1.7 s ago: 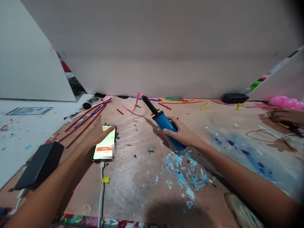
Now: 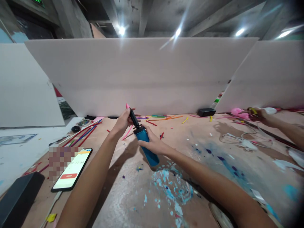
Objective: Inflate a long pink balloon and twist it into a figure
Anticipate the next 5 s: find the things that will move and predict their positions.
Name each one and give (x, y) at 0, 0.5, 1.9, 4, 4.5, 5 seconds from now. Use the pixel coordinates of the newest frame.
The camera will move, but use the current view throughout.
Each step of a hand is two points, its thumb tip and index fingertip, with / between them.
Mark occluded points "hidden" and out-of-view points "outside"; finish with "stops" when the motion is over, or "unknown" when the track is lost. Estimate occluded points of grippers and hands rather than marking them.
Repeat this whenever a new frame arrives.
black smartphone: (73, 169) (73, 169) (73, 169) hidden (51, 205) (51, 205)
blue balloon hand pump: (144, 141) (140, 154) (142, 160) (144, 160) (146, 161) (146, 165)
long pink balloon: (129, 130) (137, 108) (140, 112) (149, 123) (151, 121) (153, 124)
white charging cable with yellow tag: (49, 217) (49, 217) (49, 217) hidden outside outside
left hand: (130, 106)/(136, 110) (139, 108)/(144, 112) (140, 117)/(147, 122) unknown
right hand: (138, 142)/(140, 125) (137, 149)/(135, 137) (140, 162)/(134, 145) (151, 137)/(152, 127) (151, 133)/(154, 125) (158, 125)/(153, 135)

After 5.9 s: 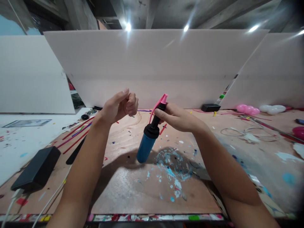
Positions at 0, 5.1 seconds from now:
blue balloon hand pump: (150, 136) (141, 134)
long pink balloon: (156, 105) (149, 112)
left hand: (131, 84)/(126, 106) (150, 102)/(146, 97)

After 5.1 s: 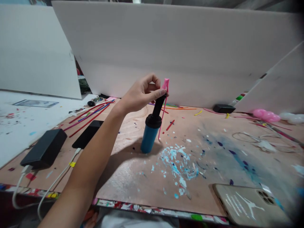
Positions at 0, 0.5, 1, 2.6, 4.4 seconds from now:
blue balloon hand pump: (152, 127) (152, 125) (154, 126) hidden (82, 21)
long pink balloon: (165, 104) (166, 94) (170, 74) hidden (132, 111)

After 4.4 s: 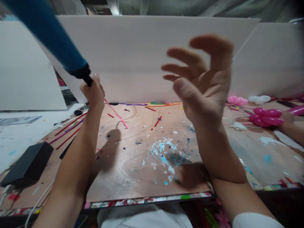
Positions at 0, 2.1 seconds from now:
blue balloon hand pump: (52, 38) (219, 108)
long pink balloon: (115, 113) (111, 129)
left hand: (122, 78)/(119, 86) (130, 104)/(132, 106)

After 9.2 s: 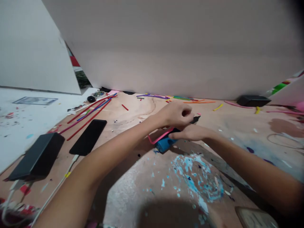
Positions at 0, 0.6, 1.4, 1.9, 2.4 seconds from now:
blue balloon hand pump: (165, 143) (175, 142) stops
long pink balloon: (160, 137) (160, 130) (160, 127) (162, 129) (176, 105)
long red balloon: (88, 109) (91, 106) (93, 104) (86, 107) (86, 107)
left hand: (192, 116)/(183, 118) (105, 107)/(101, 106) (98, 112)/(93, 112) unknown
right hand: (165, 136)/(162, 133) (170, 108)/(169, 117) (168, 110)/(167, 117) (165, 108)/(165, 116) (170, 90)/(164, 96)

